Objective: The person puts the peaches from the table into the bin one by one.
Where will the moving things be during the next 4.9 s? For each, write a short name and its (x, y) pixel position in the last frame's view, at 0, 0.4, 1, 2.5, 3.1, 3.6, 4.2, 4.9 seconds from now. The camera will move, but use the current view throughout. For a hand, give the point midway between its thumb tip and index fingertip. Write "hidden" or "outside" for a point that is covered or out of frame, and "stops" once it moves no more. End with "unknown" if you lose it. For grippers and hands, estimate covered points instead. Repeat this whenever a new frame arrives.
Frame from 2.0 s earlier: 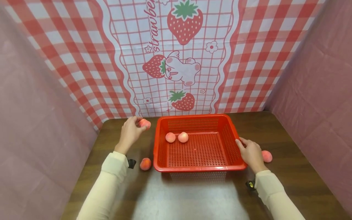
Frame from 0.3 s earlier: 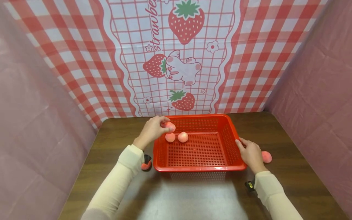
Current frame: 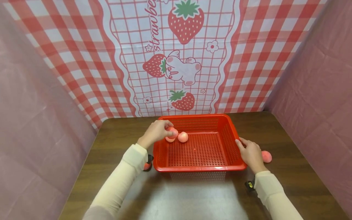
pink peach: (172, 133) (174, 140) (175, 145) (173, 149) stops
left hand: (177, 130) (180, 137) (182, 142) (178, 147) (179, 145) (179, 142) (179, 139) (176, 134)

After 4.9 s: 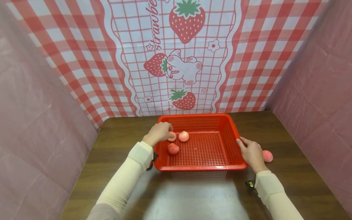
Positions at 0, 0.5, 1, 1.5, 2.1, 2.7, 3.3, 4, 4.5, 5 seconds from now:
left hand: (177, 133) (173, 131) (167, 130) (161, 133) (156, 138) (155, 148) (153, 158) stops

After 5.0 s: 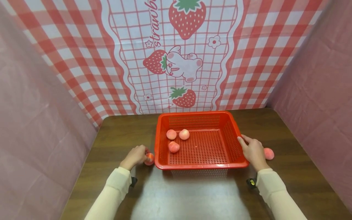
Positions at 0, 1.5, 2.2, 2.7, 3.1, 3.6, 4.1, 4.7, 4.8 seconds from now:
orange-pink peach: (149, 159) (149, 155) (145, 147) (144, 140) (144, 134) (145, 129) (148, 126) (156, 122) (156, 122)
left hand: (154, 158) (153, 153) (150, 144) (148, 137) (148, 132) (149, 127) (152, 123) (159, 120) (160, 119)

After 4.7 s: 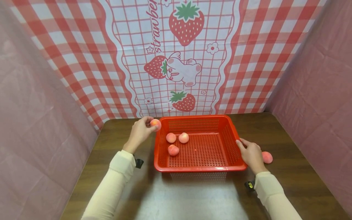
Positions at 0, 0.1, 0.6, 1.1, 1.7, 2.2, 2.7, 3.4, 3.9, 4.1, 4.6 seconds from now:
orange-pink peach: (156, 125) (156, 125) (160, 124) (164, 124) (173, 125) (176, 126) (181, 130) (183, 140) (184, 145) (184, 147) (183, 149)
left hand: (159, 123) (160, 122) (164, 122) (168, 121) (177, 122) (181, 124) (185, 129) (188, 138) (190, 143) stops

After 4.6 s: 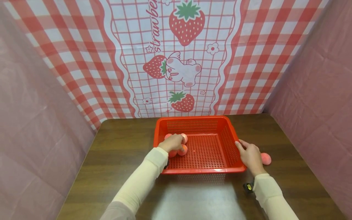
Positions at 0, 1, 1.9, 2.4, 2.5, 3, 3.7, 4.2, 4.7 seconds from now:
left hand: (189, 146) (188, 146) (188, 141) (186, 137) (185, 136) (183, 134) (176, 133) (171, 132) (166, 132)

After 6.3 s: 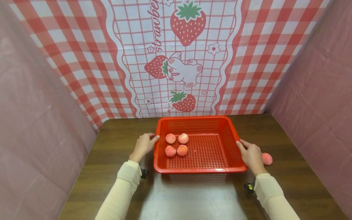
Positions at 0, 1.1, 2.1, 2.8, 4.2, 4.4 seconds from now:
right hand: (241, 140) (241, 139) (241, 140) (240, 140) (251, 141) (255, 141)

